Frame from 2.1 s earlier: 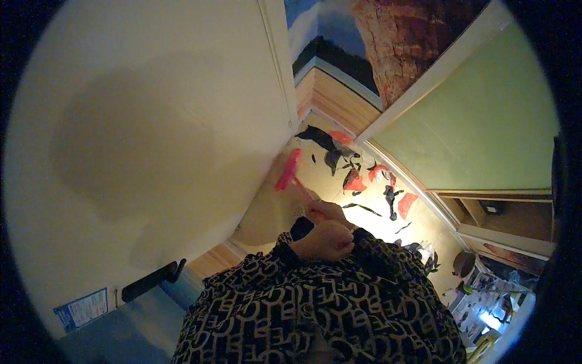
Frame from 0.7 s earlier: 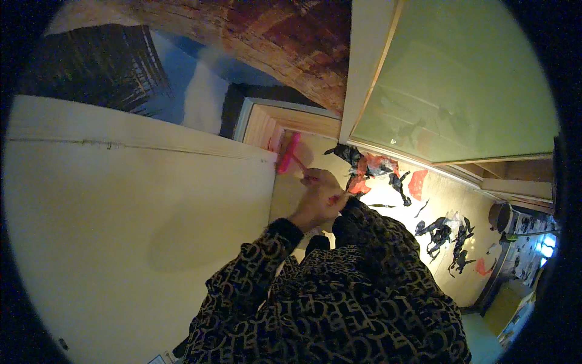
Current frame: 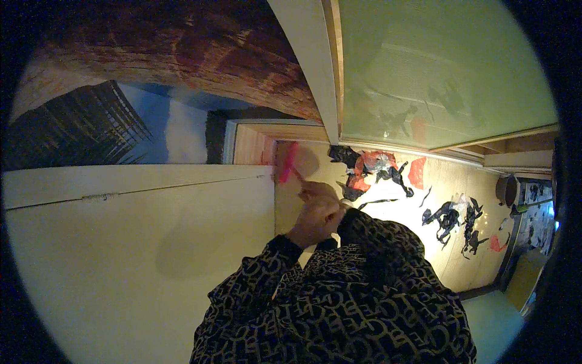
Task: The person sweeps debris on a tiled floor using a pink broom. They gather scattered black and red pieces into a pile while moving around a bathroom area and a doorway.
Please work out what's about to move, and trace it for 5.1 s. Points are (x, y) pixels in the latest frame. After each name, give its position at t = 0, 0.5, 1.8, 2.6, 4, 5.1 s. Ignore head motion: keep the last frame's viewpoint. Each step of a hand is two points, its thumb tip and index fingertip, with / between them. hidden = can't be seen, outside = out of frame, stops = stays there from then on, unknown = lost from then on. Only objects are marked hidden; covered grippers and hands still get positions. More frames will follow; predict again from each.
pink broom with red handle: (296, 173) (297, 180) (336, 195) (322, 196) (408, 216) (321, 223)
pile of black and red plastic scraps: (373, 168) (373, 168) (386, 184) (383, 188) (436, 209) (407, 188)
left hand: (343, 212)/(331, 217) (341, 224)/(331, 228) (340, 263)/(328, 265) (328, 262)/(317, 262) (404, 287)/(391, 282) (346, 305)/(332, 304)
right hand: (311, 198)/(306, 191) (301, 198)/(301, 195) (321, 215)/(323, 215) (310, 216)/(310, 210) (385, 225)/(385, 220) (312, 236)/(313, 230)

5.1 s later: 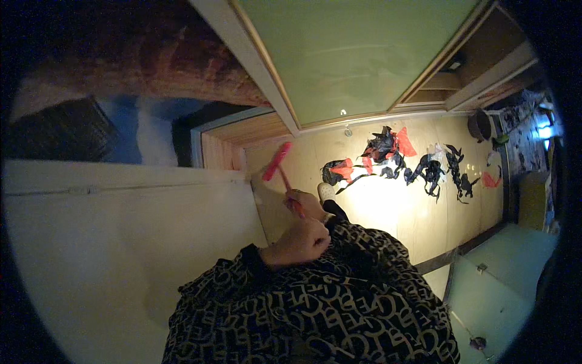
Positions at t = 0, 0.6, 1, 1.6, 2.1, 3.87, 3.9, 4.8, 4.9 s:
pink broom with red handle: (285, 179) (269, 208) (252, 225) (279, 221) (348, 211) (403, 204) (406, 204) (395, 188) (414, 187)
pile of black and red plastic scraps: (380, 154) (380, 154) (380, 154) (380, 154) (442, 190) (504, 201) (504, 201) (504, 201) (497, 189)
left hand: (330, 239)/(316, 242) (286, 279)/(275, 282) (305, 276)/(289, 277) (344, 266)/(329, 269) (366, 265)/(348, 273) (421, 242)/(411, 246) (421, 240)/(411, 244) (416, 236)/(408, 234) (420, 241)/(411, 239)
right hand: (288, 204)/(288, 199) (279, 228)/(281, 224) (275, 232)/(275, 233) (296, 230)/(295, 227) (326, 227)/(325, 222) (370, 216)/(372, 217) (374, 213)/(376, 214) (373, 200)/(373, 197) (384, 198)/(386, 196)

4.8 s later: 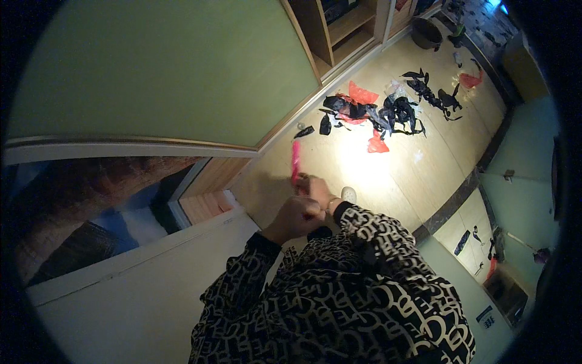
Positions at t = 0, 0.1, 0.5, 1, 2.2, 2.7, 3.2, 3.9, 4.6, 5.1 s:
pink broom with red handle: (296, 173) (317, 160) (303, 168) (337, 161) (260, 110) (294, 88) (288, 99) (305, 96) (295, 99) (325, 87)
pile of black and red plastic scraps: (356, 112) (354, 111) (369, 108) (372, 105) (319, 54) (328, 60) (366, 67) stops
left hand: (323, 215)/(305, 218) (324, 219)/(306, 223) (310, 243)/(298, 246) (326, 214)/(315, 220) (312, 139)/(299, 143) (325, 126)/(311, 130) (340, 122)/(328, 124) (357, 109)/(346, 111) (371, 110)/(362, 111) (378, 109)/(365, 110)
right hand: (300, 190)/(301, 186) (310, 182)/(314, 178) (291, 199)/(291, 195) (319, 187)/(321, 184) (278, 130)/(278, 133) (308, 122)/(306, 121) (304, 127)/(301, 127) (320, 125)/(317, 123) (312, 131)/(309, 128) (333, 122)/(330, 119)

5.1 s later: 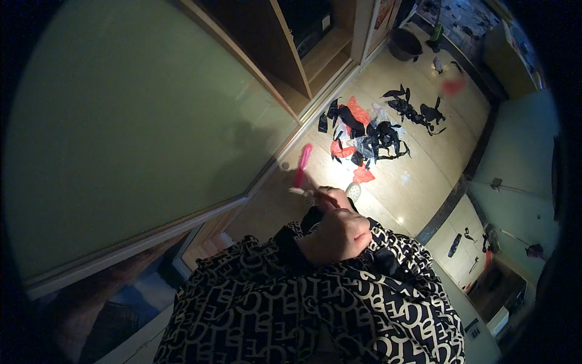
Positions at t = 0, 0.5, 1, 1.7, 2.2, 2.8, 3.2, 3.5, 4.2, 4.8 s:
pink broom with red handle: (310, 179) (322, 168) (306, 181) (348, 147) (381, 141) (376, 153) (352, 147) (356, 157) (344, 167) (353, 168)
pile of black and red plastic scraps: (362, 135) (362, 135) (362, 135) (382, 131) (393, 127) (394, 124) (392, 127) (394, 123) (414, 133) (418, 138)
left hand: (364, 228)/(351, 236) (382, 201)/(373, 203) (362, 206)/(351, 211) (381, 225)/(371, 227) (368, 231)/(359, 227) (361, 232)/(352, 228) (361, 224)/(354, 223) (362, 250)/(352, 245) (340, 238)/(332, 236) (341, 220)/(329, 223)
right hand: (320, 202)/(316, 197) (327, 183)/(325, 180) (319, 194)/(313, 189) (343, 164)/(343, 163) (365, 160)/(365, 155) (360, 170)/(361, 166) (345, 170)/(345, 168) (342, 182)/(343, 180) (323, 187)/(322, 182) (329, 183)/(332, 180)

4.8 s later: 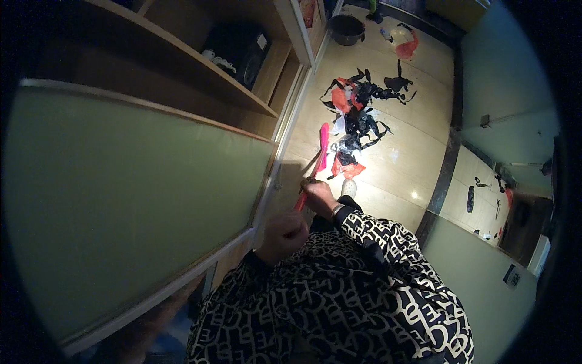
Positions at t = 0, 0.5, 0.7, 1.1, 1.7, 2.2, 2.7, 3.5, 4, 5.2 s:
pink broom with red handle: (314, 173) (309, 174) (329, 160) (305, 172) (333, 128) (348, 90) (356, 135) (341, 146) (307, 223) (351, 237)
pile of black and red plastic scraps: (355, 120) (369, 118) (364, 118) (359, 114) (359, 114) (359, 114) (359, 114) (348, 106) (334, 116) (371, 188)
left hand: (306, 227)/(294, 234) (317, 215)/(306, 224) (315, 210)/(305, 218) (330, 203)/(318, 209) (340, 175)/(330, 179) (348, 146)/(334, 145) (317, 191)/(301, 172) (351, 185)/(337, 169) (312, 206)/(299, 199) (317, 265)/(312, 256)
right hand: (304, 193)/(306, 190) (296, 197)/(298, 193) (310, 183)/(312, 178) (297, 194)/(297, 191) (308, 157)/(311, 157) (330, 117)/(332, 114) (346, 159)/(351, 161) (348, 164)/(348, 166) (308, 201)/(311, 206) (337, 208)/(339, 202)

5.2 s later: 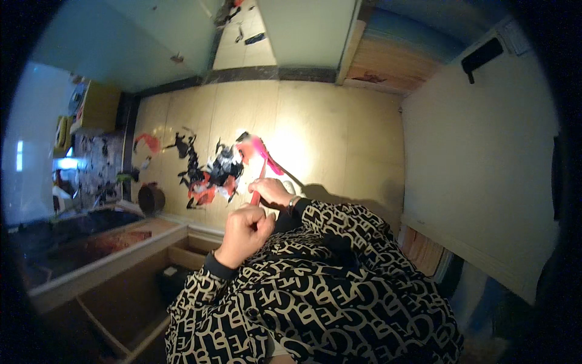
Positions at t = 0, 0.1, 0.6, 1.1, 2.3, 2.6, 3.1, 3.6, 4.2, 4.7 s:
pink broom with red handle: (262, 175) (272, 163) (375, 153) (384, 144) (380, 115) (367, 130) (359, 125) (284, 130) (289, 142) (291, 101)
left hand: (270, 215)/(256, 226) (273, 214)/(254, 226) (341, 183)/(328, 180) (365, 145)/(355, 150) (383, 137)/(378, 138) (348, 138)/(344, 152) (345, 150)/(335, 159) (290, 151)/(280, 160) (265, 170)/(253, 181) (297, 141)/(285, 145)
right hand: (257, 192)/(252, 191) (264, 184)/(259, 182) (352, 170)/(352, 166) (348, 155)/(348, 156) (347, 142)/(349, 142) (333, 154)/(334, 155) (334, 155)/(336, 153) (268, 158)/(273, 159) (273, 169)/(273, 169) (279, 135)/(277, 135)

